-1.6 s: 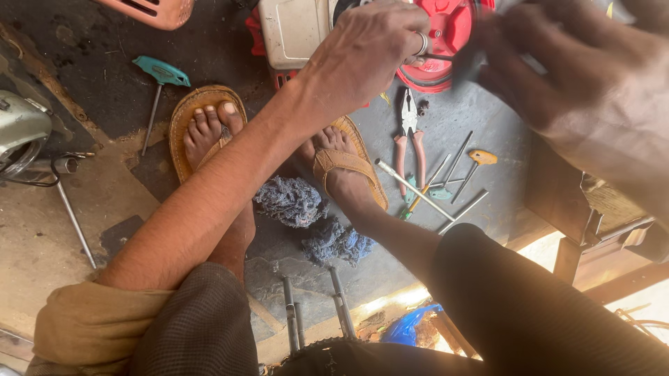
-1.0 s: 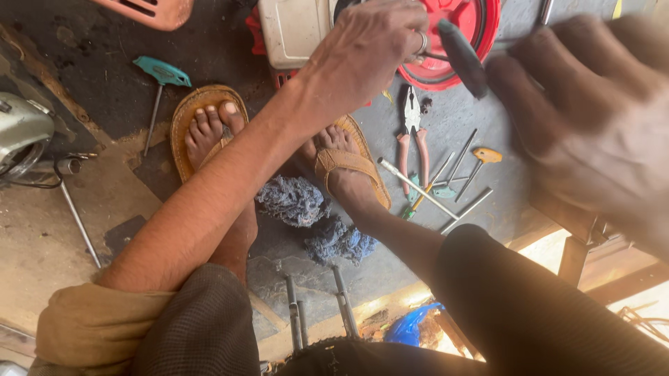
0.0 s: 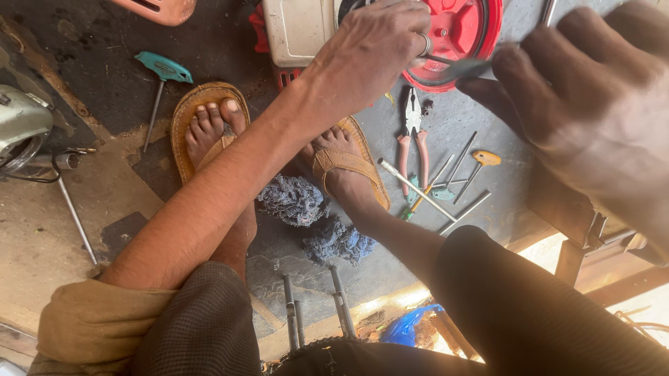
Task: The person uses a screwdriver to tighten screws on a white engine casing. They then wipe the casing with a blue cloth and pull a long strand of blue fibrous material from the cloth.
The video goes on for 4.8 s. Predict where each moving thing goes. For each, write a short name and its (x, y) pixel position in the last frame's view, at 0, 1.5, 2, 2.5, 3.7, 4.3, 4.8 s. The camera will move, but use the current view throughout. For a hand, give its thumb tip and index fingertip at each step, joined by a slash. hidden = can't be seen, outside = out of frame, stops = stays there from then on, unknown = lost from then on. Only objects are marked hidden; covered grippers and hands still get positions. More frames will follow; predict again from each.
dark green T-handle screwdriver: (462, 68) (466, 64) (450, 55) (470, 55) (466, 74) (453, 45) hidden
white and red engine casing: (308, 33) (308, 33) (349, 41) (353, 39) (344, 13) (346, 9) outside
left hand: (406, 44)/(403, 54) (407, 43)/(410, 49) (380, 89)/(391, 18) (379, 80)/(387, 6) (395, 62)/outside (390, 63)/outside (381, 78)/outside
right hand: (501, 93)/(508, 60) (352, 178)/(334, 149) (504, 76)/(437, 74) (458, 74)/(454, 45) (457, 106)/(463, 71) (426, 101)/(420, 91) (398, 89)/(376, 90)

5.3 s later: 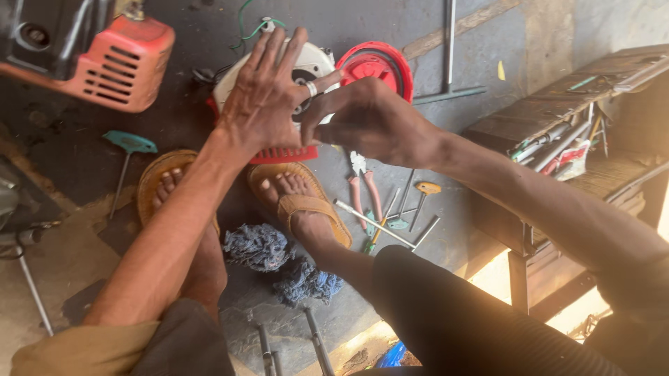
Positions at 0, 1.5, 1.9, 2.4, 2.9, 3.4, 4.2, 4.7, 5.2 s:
dark green T-handle screwdriver: hidden (315, 116) (314, 118) (324, 140) (323, 154) (322, 138) (317, 146) (322, 149) (298, 122)
left hand: (318, 141)/(341, 73) (309, 132)/(308, 118) (312, 133)/(306, 115) (308, 134)/(305, 128) (302, 148)/(319, 136) (303, 141)/(314, 135) (304, 145)/(313, 139) (304, 135)/(317, 127) (305, 133)/(314, 126)
right hand: (317, 138)/(305, 137) (288, 104)/(275, 103) (285, 107)/(276, 114) (296, 94)/(291, 83) (350, 167)/(327, 142) (364, 139)/(330, 120) (358, 149)/(322, 133) (325, 152)/(337, 133) (345, 164)/(299, 143)

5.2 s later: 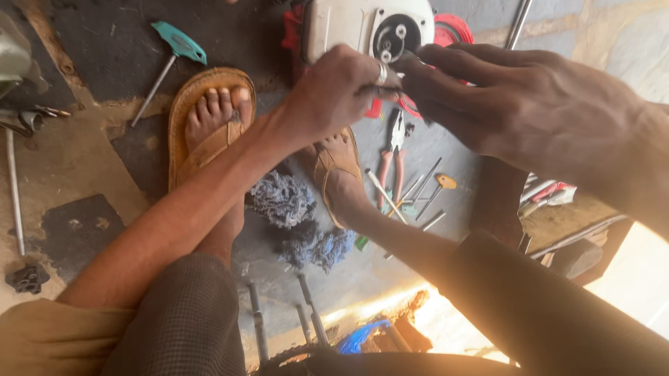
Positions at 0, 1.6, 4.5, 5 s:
dark green T-handle screwdriver: (406, 67) (426, 69) (417, 94) (407, 71)
white and red engine casing: (368, 37) (379, 57) hidden hidden
left hand: (389, 84)/(402, 80) (332, 113)/(400, 5) unknown
right hand: (464, 118)/(429, 82) (418, 72)/(406, 37) (413, 95)/(403, 66) (456, 97)/(424, 64)

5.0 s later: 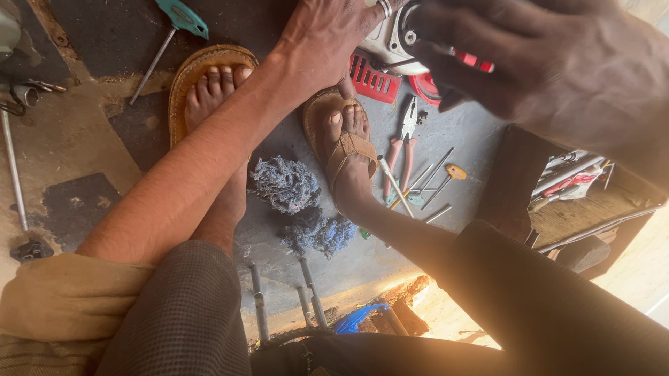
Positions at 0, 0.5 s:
dark green T-handle screwdriver: (418, 63) (452, 86)
right hand: (470, 94)/(438, 57) (446, 50)/(448, 15)

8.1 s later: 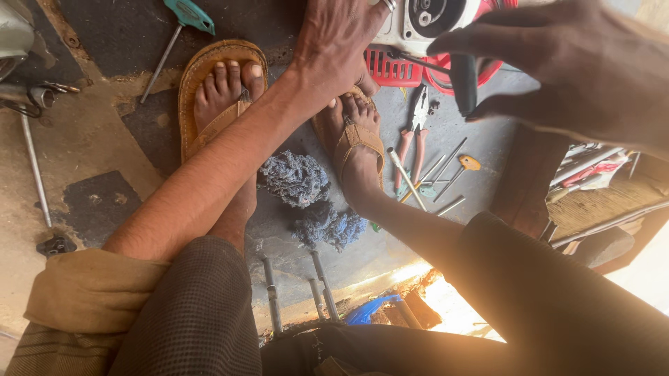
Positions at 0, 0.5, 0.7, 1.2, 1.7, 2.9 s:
dark green T-handle screwdriver: (460, 75) (422, 78) (452, 75) (486, 73) (499, 39) (481, 48)
white and red engine casing: hidden hidden hidden (404, 25) (416, 7) outside
right hand: (474, 119)/(442, 59) (435, 79)/(433, 53) (469, 48)/(462, 26) (464, 100)/(470, 54) (496, 46)/outside (482, 46)/(502, 10)

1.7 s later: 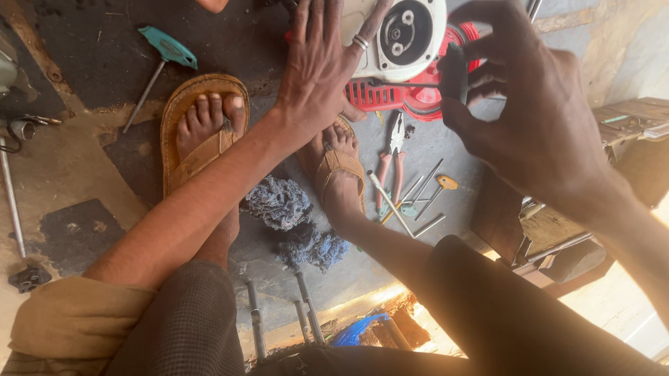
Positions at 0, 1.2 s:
left hand: (360, 118)/outside outside
right hand: (448, 87)/(465, 20) (441, 84)/(455, 54)

